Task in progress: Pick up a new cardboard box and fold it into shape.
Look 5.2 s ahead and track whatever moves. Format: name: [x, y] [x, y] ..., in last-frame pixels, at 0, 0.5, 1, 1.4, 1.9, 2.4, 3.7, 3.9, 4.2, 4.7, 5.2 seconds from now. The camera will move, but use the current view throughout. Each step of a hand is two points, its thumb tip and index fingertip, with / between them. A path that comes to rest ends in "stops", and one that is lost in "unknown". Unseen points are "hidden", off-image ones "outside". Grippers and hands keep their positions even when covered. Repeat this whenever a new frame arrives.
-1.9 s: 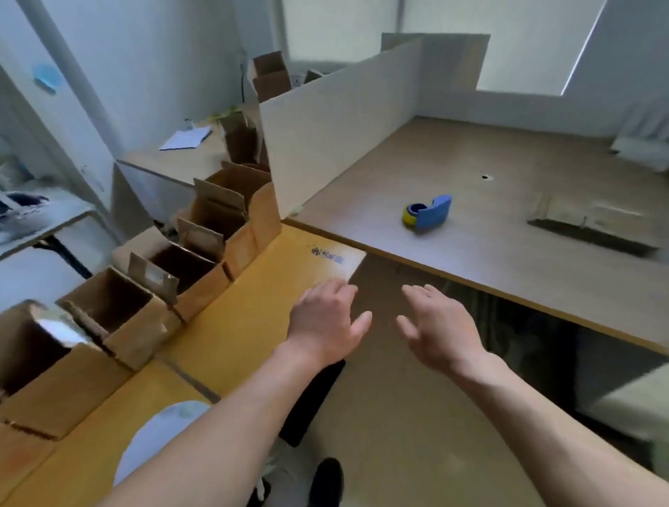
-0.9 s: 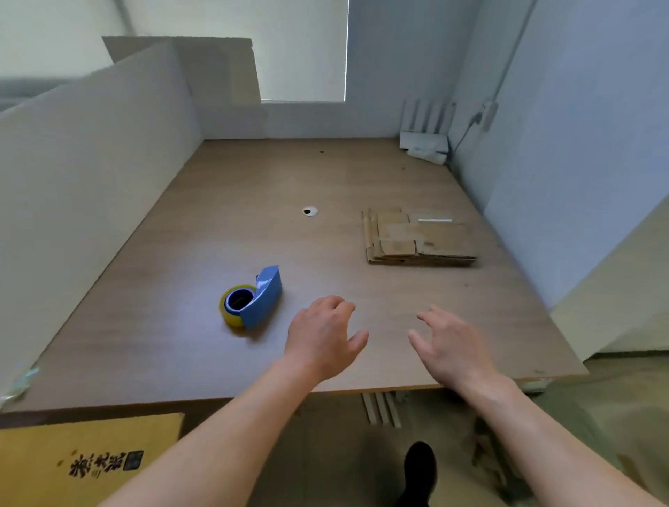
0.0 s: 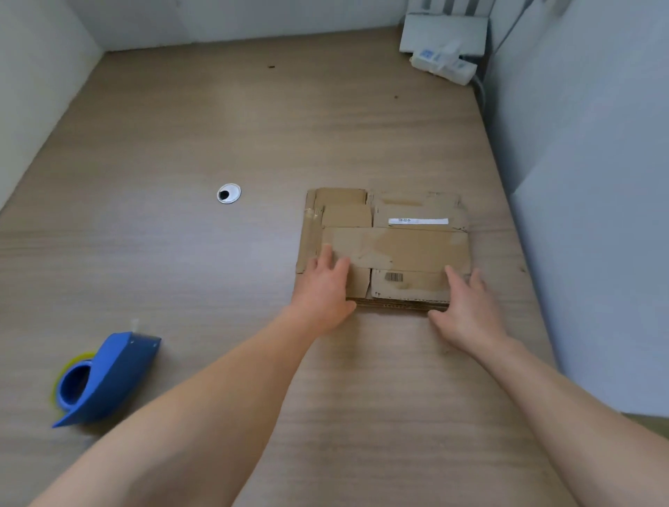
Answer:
small brown cardboard box: [391, 249] [396, 249] [295, 327] [259, 412] [285, 410] [289, 407] [283, 393] [286, 386] [283, 376] [284, 371] [213, 356]
left hand: [350, 302]/[344, 263] [361, 295]/[339, 253] [196, 319]/[186, 318] [212, 466]/[236, 370] [254, 394]/[247, 362] [243, 394]/[239, 380] [236, 362]/[228, 331] [242, 361]/[231, 327] [226, 351]/[209, 316] [226, 339]/[210, 319] [120, 322]/[159, 307]
right hand: [430, 312]/[451, 268] [441, 297]/[463, 264] [356, 275]/[380, 289] [306, 374]/[321, 358] [321, 383]/[329, 397] [324, 361]/[332, 332] [326, 343]/[325, 343] [327, 337]/[329, 337] [333, 330]/[334, 317] [333, 321]/[329, 329] [277, 330]/[281, 316]

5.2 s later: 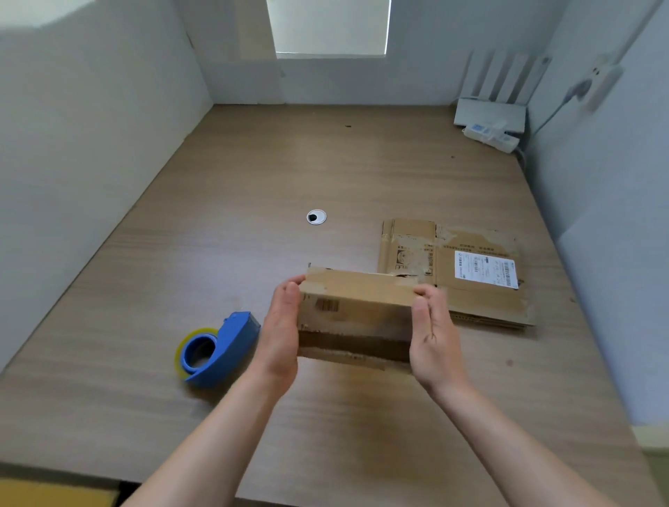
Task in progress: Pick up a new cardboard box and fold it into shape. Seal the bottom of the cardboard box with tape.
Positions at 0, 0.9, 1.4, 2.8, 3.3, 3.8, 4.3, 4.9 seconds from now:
small brown cardboard box: [358, 318] [346, 373] [347, 378] [333, 382] [333, 395] [351, 389] [361, 367] [366, 369]
left hand: [299, 281]/[313, 280] [302, 401]/[301, 365] [315, 400]/[301, 354] [311, 401]/[281, 328] [298, 434]/[296, 355] [317, 357]/[318, 338] [329, 344]/[317, 355] [336, 346]/[326, 343]
right hand: [419, 296]/[408, 294] [378, 425]/[387, 384] [363, 411]/[368, 381] [360, 390]/[389, 320] [368, 447]/[364, 375] [390, 341]/[383, 382] [413, 341]/[423, 330] [390, 371]/[403, 337]

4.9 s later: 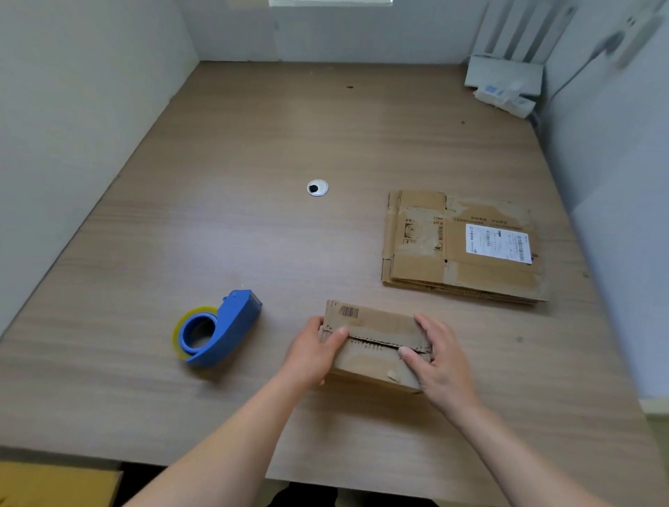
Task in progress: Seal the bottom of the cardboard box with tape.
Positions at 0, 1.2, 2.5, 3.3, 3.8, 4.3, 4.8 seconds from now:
small brown cardboard box: [376, 348] [356, 351] [358, 367] stops
blue tape dispenser with tape roll: [218, 329] [224, 310] [325, 336] [297, 342] [306, 339] [305, 339] [326, 330]
left hand: [345, 326]/[333, 322] [225, 337]/[214, 333] [299, 358]/[288, 348] [295, 338]/[270, 335] [318, 329]/[295, 326] [320, 331]/[300, 327] [348, 324]/[326, 312]
right hand: [401, 350]/[414, 315] [392, 337]/[403, 314] [378, 334]/[378, 342] [404, 334]/[401, 343] [412, 351]/[405, 360] [411, 352]/[409, 354] [429, 350]/[432, 339]

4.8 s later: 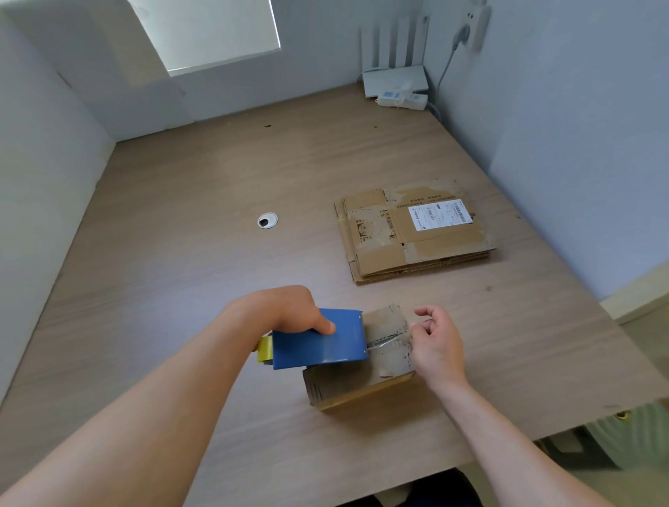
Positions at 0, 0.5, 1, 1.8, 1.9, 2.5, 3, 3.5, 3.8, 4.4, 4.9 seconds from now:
blue tape dispenser with tape roll: [316, 339] [319, 337] [318, 341] [327, 341] [328, 342] [329, 343] [327, 341] [317, 342] [310, 346] [313, 345] [234, 372]
left hand: [334, 326]/[310, 323] [337, 324]/[314, 325] [334, 327]/[312, 329] [344, 329]/[321, 326] [345, 330]/[322, 327] [346, 329]/[321, 329] [344, 328]/[320, 327] [330, 329]/[310, 334] [323, 335]/[304, 339] [329, 330]/[306, 334] [248, 361]/[228, 366]
right hand: [415, 324]/[413, 314] [419, 326]/[408, 314] [400, 366]/[396, 310] [398, 360]/[398, 320] [398, 359]/[400, 319] [396, 353]/[403, 317] [377, 388]/[381, 299] [383, 379]/[389, 303] [381, 379]/[385, 305] [393, 377]/[384, 305] [391, 376]/[387, 304]

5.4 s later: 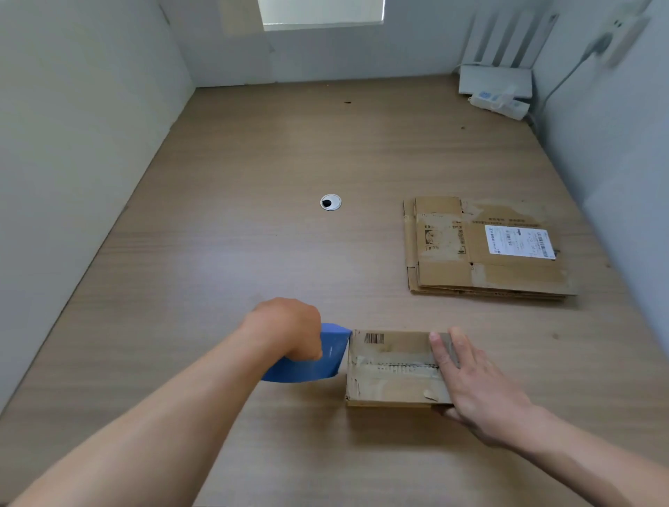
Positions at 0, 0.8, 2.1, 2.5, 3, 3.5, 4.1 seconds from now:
small brown cardboard box: [399, 369] [398, 367] [419, 372] [420, 394] [415, 395] [404, 384] [395, 381]
blue tape dispenser with tape roll: [307, 354] [261, 350] [268, 358] [268, 358] [268, 358] [268, 358] [261, 351]
left hand: [311, 343]/[298, 342] [276, 371]/[262, 372] [373, 308]/[366, 329] [406, 351]/[376, 323] [406, 350]/[376, 322] [375, 337]/[365, 310] [273, 376]/[256, 354]
right hand: [431, 400]/[450, 328] [429, 402]/[447, 326] [461, 387]/[466, 377] [457, 467]/[437, 383] [438, 467]/[430, 373] [427, 459]/[426, 382] [468, 437]/[463, 368]

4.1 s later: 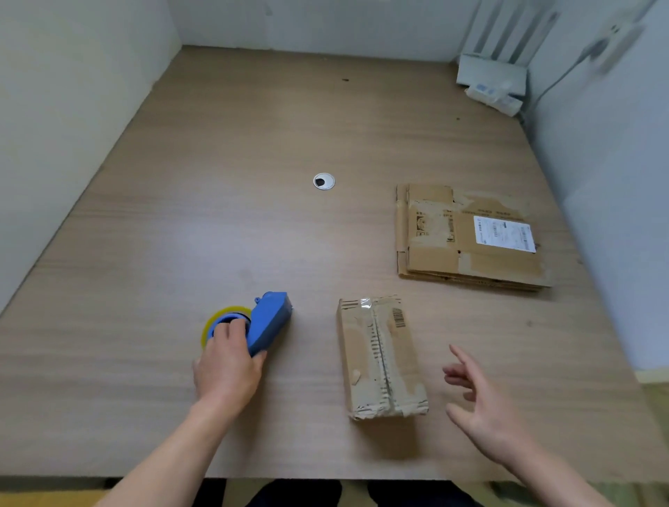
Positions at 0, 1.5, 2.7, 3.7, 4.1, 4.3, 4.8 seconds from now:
blue tape dispenser with tape roll: [249, 324] [319, 286] [295, 302] [290, 302] [297, 303] [288, 297] [278, 304]
left hand: [260, 349]/[243, 327] [301, 306]/[279, 295] [294, 302]/[279, 306] [288, 303]/[267, 305] [294, 304]/[268, 304] [290, 297]/[264, 292] [277, 307]/[254, 304]
right hand: [446, 411]/[447, 348] [410, 268]/[415, 289] [402, 290]/[427, 266] [354, 338]/[368, 288] stops

